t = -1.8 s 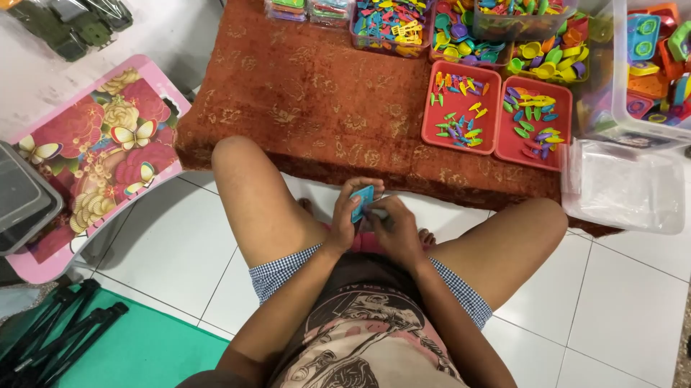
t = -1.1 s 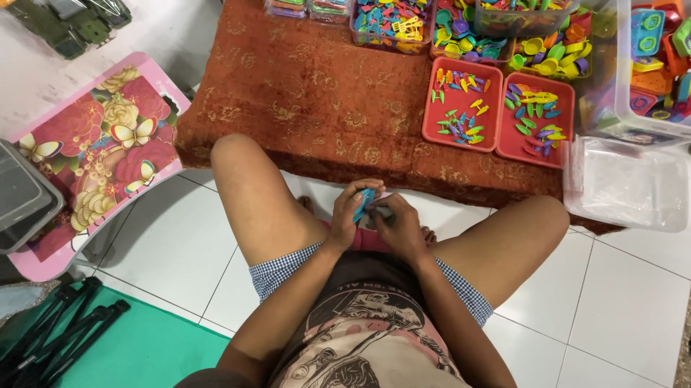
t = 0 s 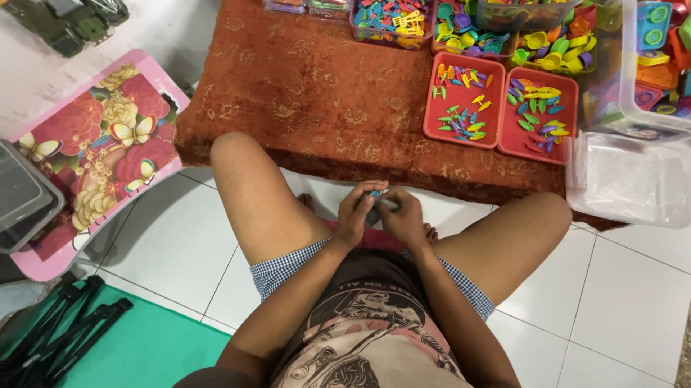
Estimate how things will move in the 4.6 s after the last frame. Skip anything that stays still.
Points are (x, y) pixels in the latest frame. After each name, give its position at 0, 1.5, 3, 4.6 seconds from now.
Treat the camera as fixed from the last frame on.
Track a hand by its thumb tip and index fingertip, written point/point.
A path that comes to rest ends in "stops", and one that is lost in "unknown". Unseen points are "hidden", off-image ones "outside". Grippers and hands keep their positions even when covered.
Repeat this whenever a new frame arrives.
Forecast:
purple and white cloth: (382, 206) (391, 197) stops
left hand: (371, 194)/(384, 189) (359, 183)/(381, 178) (359, 183)/(383, 173) (377, 189)/(376, 177)
right hand: (380, 206)/(379, 202) (384, 198)/(386, 191) (384, 197)/(388, 190) outside/(548, 378)

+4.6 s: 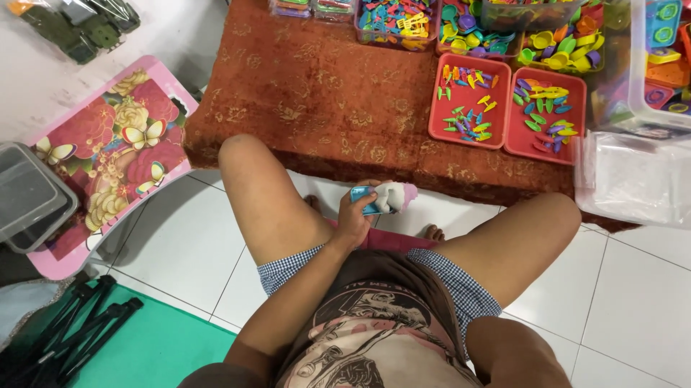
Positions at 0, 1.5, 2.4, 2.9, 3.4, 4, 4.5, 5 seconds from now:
purple and white cloth: (394, 196) (395, 194) (379, 204) (380, 204) (379, 206) (378, 205) (396, 202) (381, 206)
left hand: (378, 191)/(378, 178) (359, 182)/(381, 173) (354, 182)/(379, 174) (353, 182)/(378, 173) (347, 181)/(374, 175) (349, 180)/(375, 174) (349, 181)/(376, 174) (361, 187)/(381, 176)
right hand: outside/(533, 382) (392, 196)/(393, 191) (374, 207)/(369, 197) (373, 207)/(367, 202) (372, 215)/(368, 206) (369, 209)/(366, 201) (400, 199)/(399, 195) (381, 208)/(375, 200)

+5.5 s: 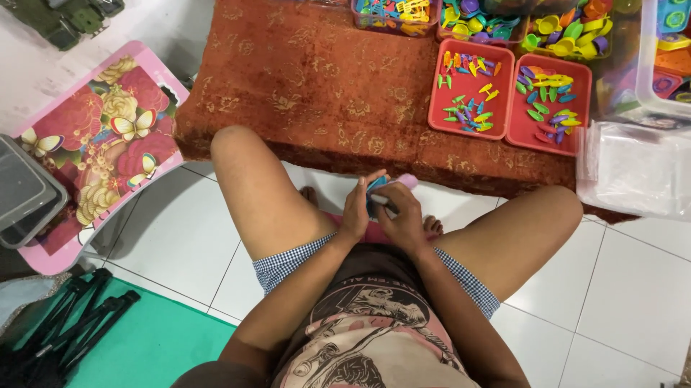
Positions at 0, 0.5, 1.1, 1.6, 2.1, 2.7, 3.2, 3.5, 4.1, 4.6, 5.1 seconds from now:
blue toy stove with orange burners: (375, 193) (373, 192) (371, 192) (374, 195) (374, 195) (377, 149) (394, 107) (385, 103) stops
purple and white cloth: (389, 194) (381, 199) (384, 194) (401, 191) (393, 195) (404, 197) (414, 206) (417, 187) (419, 149) (437, 155) (429, 180)
left hand: (359, 178)/(385, 168) (357, 177)/(384, 169) (357, 175)/(381, 168) (357, 174)/(382, 168) (360, 178)/(384, 171) (398, 153)/(378, 127) (413, 120)/(402, 83) (424, 164)/(421, 130) (415, 152)/(412, 153) (404, 148)/(431, 141) (411, 166)/(423, 167)
right hand: (375, 203)/(371, 194) (375, 202)/(370, 194) (376, 202)/(377, 197) (394, 187)/(395, 182) (386, 197)/(385, 190) (410, 187)/(422, 185) (442, 173)/(438, 181) (454, 140)/(441, 160) (416, 153)/(422, 142) (412, 175)/(414, 131) (584, 24)/(588, 23)

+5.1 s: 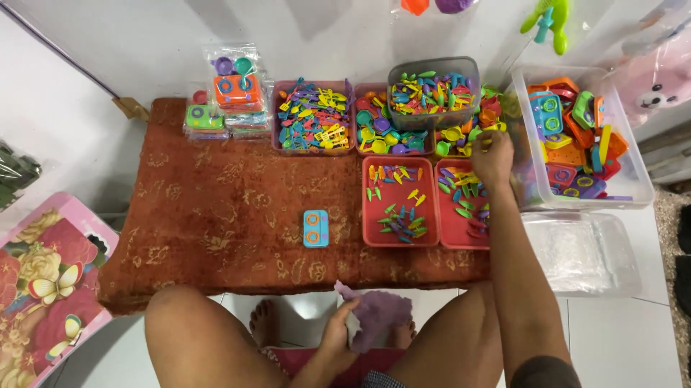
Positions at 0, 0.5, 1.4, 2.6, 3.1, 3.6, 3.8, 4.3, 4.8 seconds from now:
purple and white cloth: (375, 315) (368, 310) (329, 326) (332, 347) (343, 344) (344, 344) (335, 341) stops
small orange toy pot: hidden hidden (321, 333) (332, 350) (346, 343) (345, 344) (340, 336) hidden hidden
left hand: (353, 303)/(366, 299) (346, 298)/(363, 296) (311, 327)/(317, 314) (314, 331)/(325, 334) (338, 340)/(338, 329) (329, 331)/(337, 325) (317, 325)/(332, 320) (330, 342)/(329, 324) (328, 332)/(332, 322)
right hand: (477, 142)/(480, 141) (491, 125)/(490, 123) (371, 317)/(366, 314) (328, 367)/(344, 357) unknown

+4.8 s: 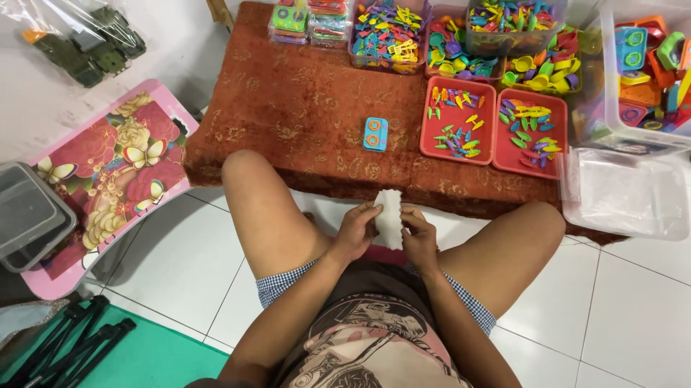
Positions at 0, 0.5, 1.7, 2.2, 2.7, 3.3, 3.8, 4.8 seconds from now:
left hand: (381, 207)/(384, 203) (384, 205)/(380, 202) (390, 207)/(384, 201) (373, 197)/(374, 191) (387, 207)/(382, 202) stops
right hand: (395, 227)/(394, 223) (399, 228)/(403, 215) (398, 225)/(398, 208) (406, 226)/(407, 201) (390, 230)/(392, 218) (391, 232)/(396, 202) stops

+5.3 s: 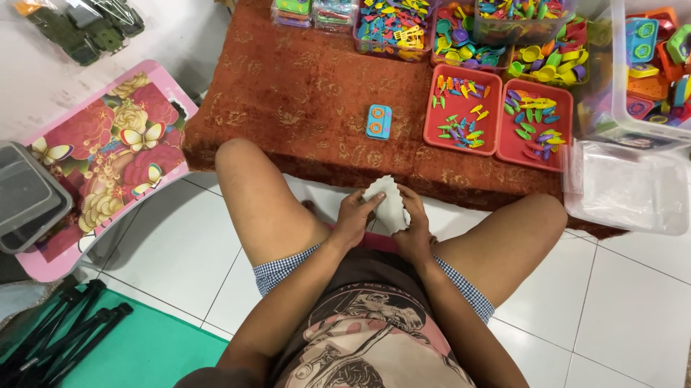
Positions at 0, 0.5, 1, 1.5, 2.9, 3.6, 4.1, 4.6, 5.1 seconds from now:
purple and white cloth: (387, 204) (390, 207) (391, 212) (387, 208) (390, 214) (396, 210) (394, 211) (395, 207) (401, 205)
left hand: (387, 193)/(381, 191) (388, 196)/(384, 191) (393, 202)/(386, 191) (389, 195)/(384, 189) (387, 200)/(390, 187) (394, 210)/(387, 194) (384, 207)/(385, 194) (392, 207)/(390, 196) (397, 203)/(396, 189)
right hand: (387, 214)/(388, 196) (387, 215)/(391, 201) (386, 216)/(395, 200) (385, 221)/(396, 196) (393, 207)/(395, 207) (398, 204)/(406, 201) (385, 212)/(396, 199) (391, 215)/(392, 202) (405, 206)/(410, 199)

